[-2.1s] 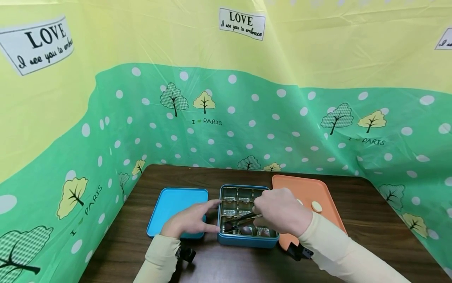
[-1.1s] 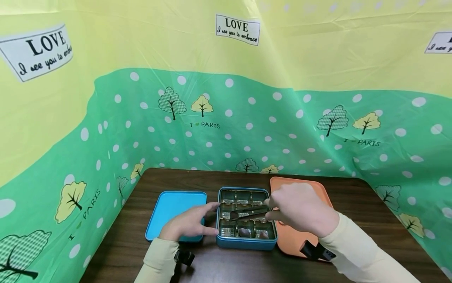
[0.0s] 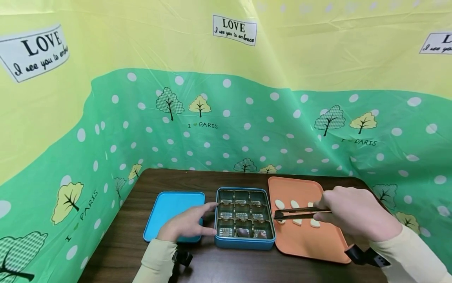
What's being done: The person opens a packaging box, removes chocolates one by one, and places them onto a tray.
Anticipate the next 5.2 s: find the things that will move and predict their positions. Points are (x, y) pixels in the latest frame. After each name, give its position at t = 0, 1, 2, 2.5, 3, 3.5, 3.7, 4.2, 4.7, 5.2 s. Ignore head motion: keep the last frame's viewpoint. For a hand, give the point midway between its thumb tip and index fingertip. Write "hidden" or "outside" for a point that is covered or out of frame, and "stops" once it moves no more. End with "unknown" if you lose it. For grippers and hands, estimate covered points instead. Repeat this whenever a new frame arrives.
brown tongs: (304, 213) (307, 226) (279, 217) (265, 224) (259, 225) (257, 226) (257, 226) (259, 222) (267, 217) (288, 214)
square dark chocolate: (279, 215) (282, 233) stops
oval dark chocolate: (243, 233) (243, 233) (243, 233) (243, 233) (243, 233) (242, 232) (241, 232) (243, 229) (246, 223) (265, 216)
right hand: (325, 223) (330, 232) (299, 225) (290, 230) (283, 229) (281, 231) (281, 232) (283, 230) (294, 225) (312, 226)

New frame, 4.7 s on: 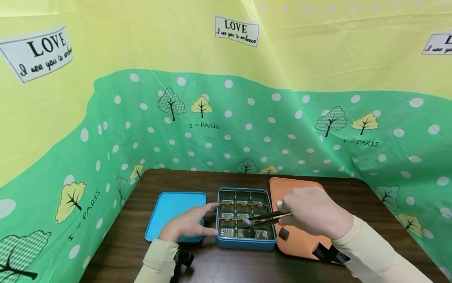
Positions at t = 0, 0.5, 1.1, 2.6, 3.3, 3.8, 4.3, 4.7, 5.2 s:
brown tongs: (268, 217) (290, 215) (318, 227) (322, 225) (292, 220) (281, 224) (277, 225) stops
oval dark chocolate: (248, 223) (266, 217) (295, 229) (305, 238) stops
right hand: (295, 226) (313, 226) (343, 232) (344, 230) (316, 229) (304, 230) (299, 230) stops

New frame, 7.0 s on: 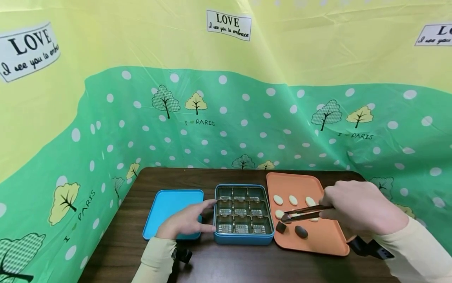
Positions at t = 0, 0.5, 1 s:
brown tongs: (309, 213) (334, 222) (338, 227)
small brown chocolate: (285, 218) (312, 227) (319, 231)
right hand: (332, 219) (359, 225) (364, 229)

